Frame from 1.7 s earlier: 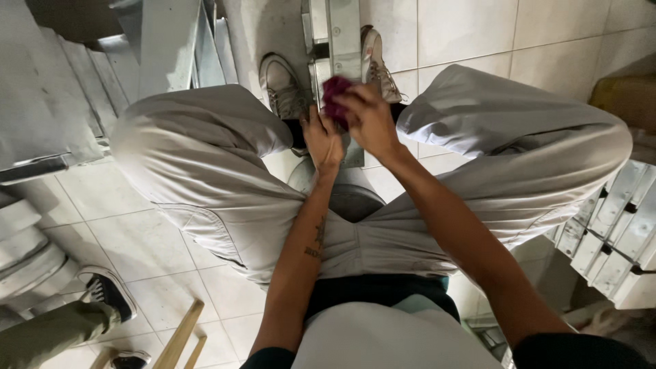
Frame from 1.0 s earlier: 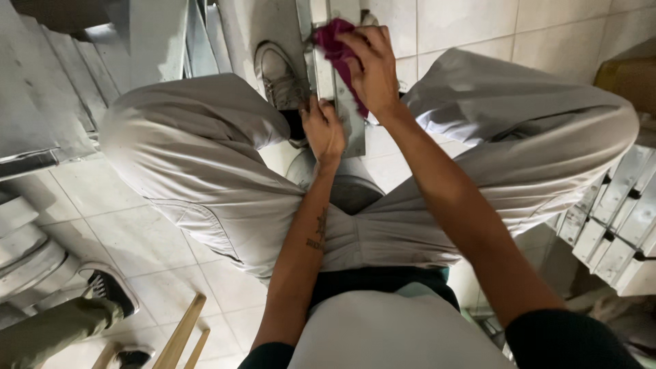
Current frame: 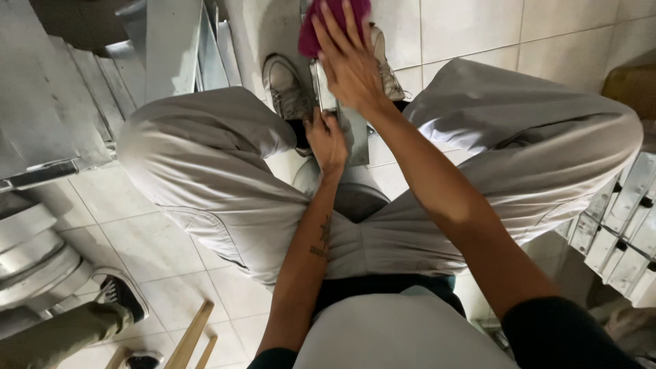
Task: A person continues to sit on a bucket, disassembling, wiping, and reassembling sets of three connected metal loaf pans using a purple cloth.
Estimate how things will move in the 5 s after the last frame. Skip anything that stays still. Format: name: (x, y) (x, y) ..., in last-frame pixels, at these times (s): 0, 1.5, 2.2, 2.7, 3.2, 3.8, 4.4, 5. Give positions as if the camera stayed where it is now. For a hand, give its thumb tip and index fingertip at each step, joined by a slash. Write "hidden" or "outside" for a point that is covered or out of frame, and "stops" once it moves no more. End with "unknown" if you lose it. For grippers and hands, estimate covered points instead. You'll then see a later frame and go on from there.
purple cloth: (326, 23) (414, 37) (383, 77) (359, 130) (359, 121) (345, 100) (331, 49) (331, 35)
set of three connected metal loaf pans: (330, 82) (358, 48) (349, 72) (337, 75) (336, 76) (336, 65) (339, 87) (338, 86)
left hand: (324, 120)/(329, 127) (339, 111)/(333, 111) (331, 110)/(327, 89) (329, 104)/(338, 101) (309, 108)/(339, 96) (307, 107)/(332, 98) (305, 108)/(329, 87) (299, 110)/(329, 88)
right hand: (323, 55)/(314, 21) (417, 49)/(415, 61) (390, 98)/(383, 102) (351, 168)/(344, 148) (347, 162)/(344, 154) (341, 139)/(329, 105) (328, 90)/(315, 55) (312, 79)/(311, 41)

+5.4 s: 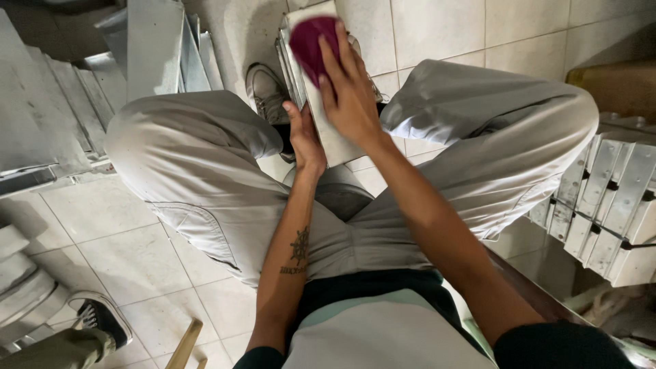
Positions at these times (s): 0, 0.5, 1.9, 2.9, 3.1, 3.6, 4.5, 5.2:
purple cloth: (312, 45) (356, 107) (358, 95) (343, 111) (332, 101) (326, 90) (393, 92) (382, 103)
set of three connected metal loaf pans: (320, 92) (323, 91) (326, 81) (329, 58) (323, 56) (322, 53) (362, 60) (365, 113)
left hand: (285, 106)/(315, 92) (311, 106)/(309, 106) (300, 112)/(317, 112) (330, 128)/(333, 114) (309, 111)/(316, 108) (312, 102)/(316, 94) (330, 109)/(332, 121) (345, 97)/(343, 121)
right hand: (325, 83)/(322, 43) (354, 91)/(351, 90) (356, 102)/(346, 101) (347, 122)/(347, 113) (343, 109)/(338, 104) (327, 108)/(327, 98) (406, 105)/(409, 93) (373, 127)/(381, 108)

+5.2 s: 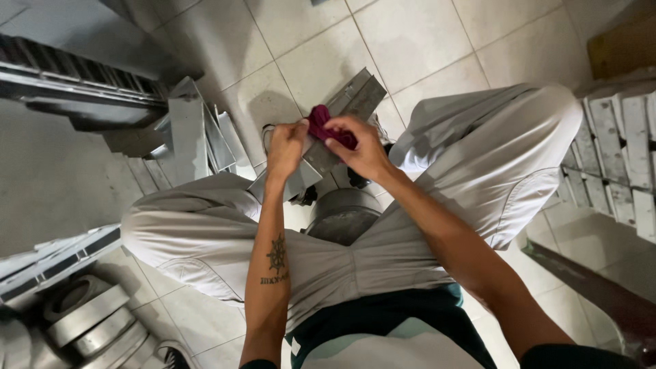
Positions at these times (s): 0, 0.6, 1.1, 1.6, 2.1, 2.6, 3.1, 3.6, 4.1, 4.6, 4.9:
purple cloth: (326, 125) (324, 107) (318, 107) (320, 107) (356, 101) (353, 103) (335, 109) (357, 97) (339, 92) (341, 95) (381, 75)
set of three connected metal loaf pans: (326, 137) (329, 109) (345, 100) (345, 102) (334, 109) (331, 115) (336, 109) (333, 117) (330, 117) (330, 122) (336, 114)
left hand: (304, 129)/(309, 148) (288, 109)/(297, 137) (289, 113)/(294, 142) (289, 125)/(296, 148) (290, 128)/(297, 149) (292, 125)/(297, 149) (292, 129)/(298, 149) (294, 128)/(298, 149) (295, 129)/(297, 150) stops
right hand: (325, 146)/(325, 129) (337, 139)/(332, 120) (330, 132)/(331, 125) (336, 124)/(337, 107) (363, 121)/(354, 113) (347, 120)/(359, 98) (340, 121)/(337, 112) (359, 115)/(357, 110) (345, 116)/(340, 105) (351, 121)/(345, 110) (382, 92)/(382, 79)

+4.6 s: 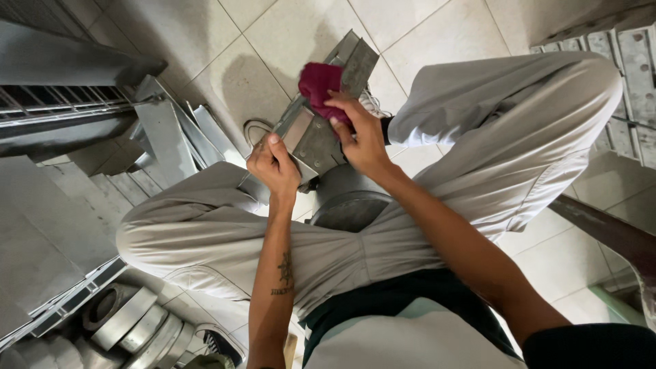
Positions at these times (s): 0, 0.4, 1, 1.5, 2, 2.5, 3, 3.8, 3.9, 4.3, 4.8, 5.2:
purple cloth: (321, 86) (366, 44) (329, 80) (290, 116) (279, 175) (281, 211) (266, 160) (278, 153) (274, 171) (281, 200) (316, 152) (287, 207)
set of three connected metal loaf pans: (314, 123) (319, 113) (309, 119) (311, 117) (269, 121) (253, 123) (259, 114) (280, 96) (254, 96) (233, 113) (224, 123) (230, 137)
left hand: (271, 143)/(280, 163) (272, 145)/(280, 165) (271, 132)/(284, 155) (249, 119)/(254, 160) (208, 141)/(184, 131) (227, 150)/(163, 132) (260, 173)/(189, 154) (259, 192)/(223, 170) (217, 186)/(205, 162) (215, 124)/(137, 107) (215, 193)/(129, 163) (225, 191)/(146, 167)
right hand: (338, 116)/(329, 103) (370, 65)/(368, 48) (336, 93)/(329, 81) (287, 146)/(280, 107) (277, 197)/(264, 180) (284, 222)/(271, 214) (295, 148)/(262, 135) (262, 169)/(274, 175) (259, 184)/(274, 191) (282, 256)/(260, 233) (315, 192)/(300, 173) (295, 233)/(272, 225)

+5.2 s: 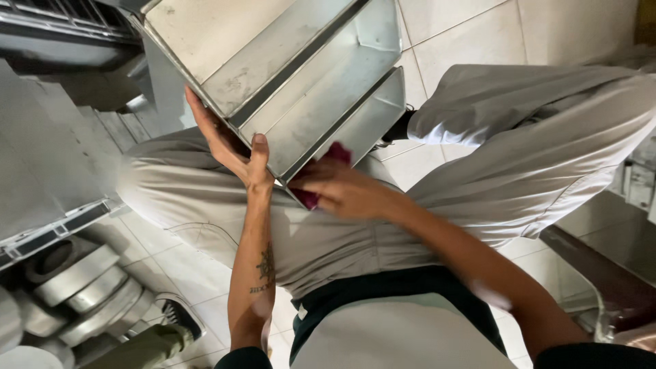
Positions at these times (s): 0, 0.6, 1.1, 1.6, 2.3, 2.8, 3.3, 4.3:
purple cloth: (318, 174) (310, 185) (316, 178) (314, 197) (319, 153) (331, 142) (356, 86) (342, 143)
set of three connected metal loaf pans: (287, 82) (284, 92) (293, 95) (293, 92) (282, 95) (273, 99) (270, 99) (281, 99)
left hand: (269, 141)/(185, 95) (257, 146)/(183, 104) (243, 134)/(189, 107) (249, 139)/(188, 107) (243, 136)/(184, 113) (244, 141)/(176, 119) (238, 129)/(173, 119) (251, 137)/(180, 118)
right hand: (322, 203)/(298, 191) (321, 186)/(305, 179) (333, 186)/(321, 159) (307, 200)/(298, 203) (315, 174)/(314, 163) (323, 153)/(323, 136) (363, 103)/(356, 100) (349, 176)/(345, 166)

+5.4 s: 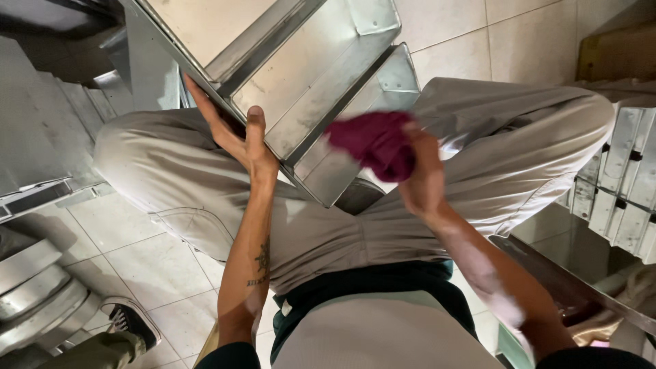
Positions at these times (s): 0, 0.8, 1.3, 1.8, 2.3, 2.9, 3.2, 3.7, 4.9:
purple cloth: (375, 144) (324, 119) (343, 119) (316, 108) (356, 48) (377, 9) (372, 18) (364, 31) (323, 100)
set of three connected metal loaf pans: (293, 80) (300, 74) (301, 79) (302, 71) (294, 66) (296, 41) (360, 42) (321, 70) (365, 75)
left hand: (261, 114)/(186, 79) (296, 124)/(205, 79) (284, 127)/(202, 79) (300, 122)/(208, 76) (304, 130)/(211, 88) (309, 147)/(217, 107) (332, 178)/(285, 90) (335, 177)/(289, 109) (257, 169)/(223, 125)
right hand: (403, 142)/(387, 167) (322, 133)/(325, 130) (334, 117)/(347, 118) (327, 82)/(312, 90) (375, 33)/(373, 36) outside outside/(382, 13) (333, 57)/(351, 57) (333, 121)/(318, 82)

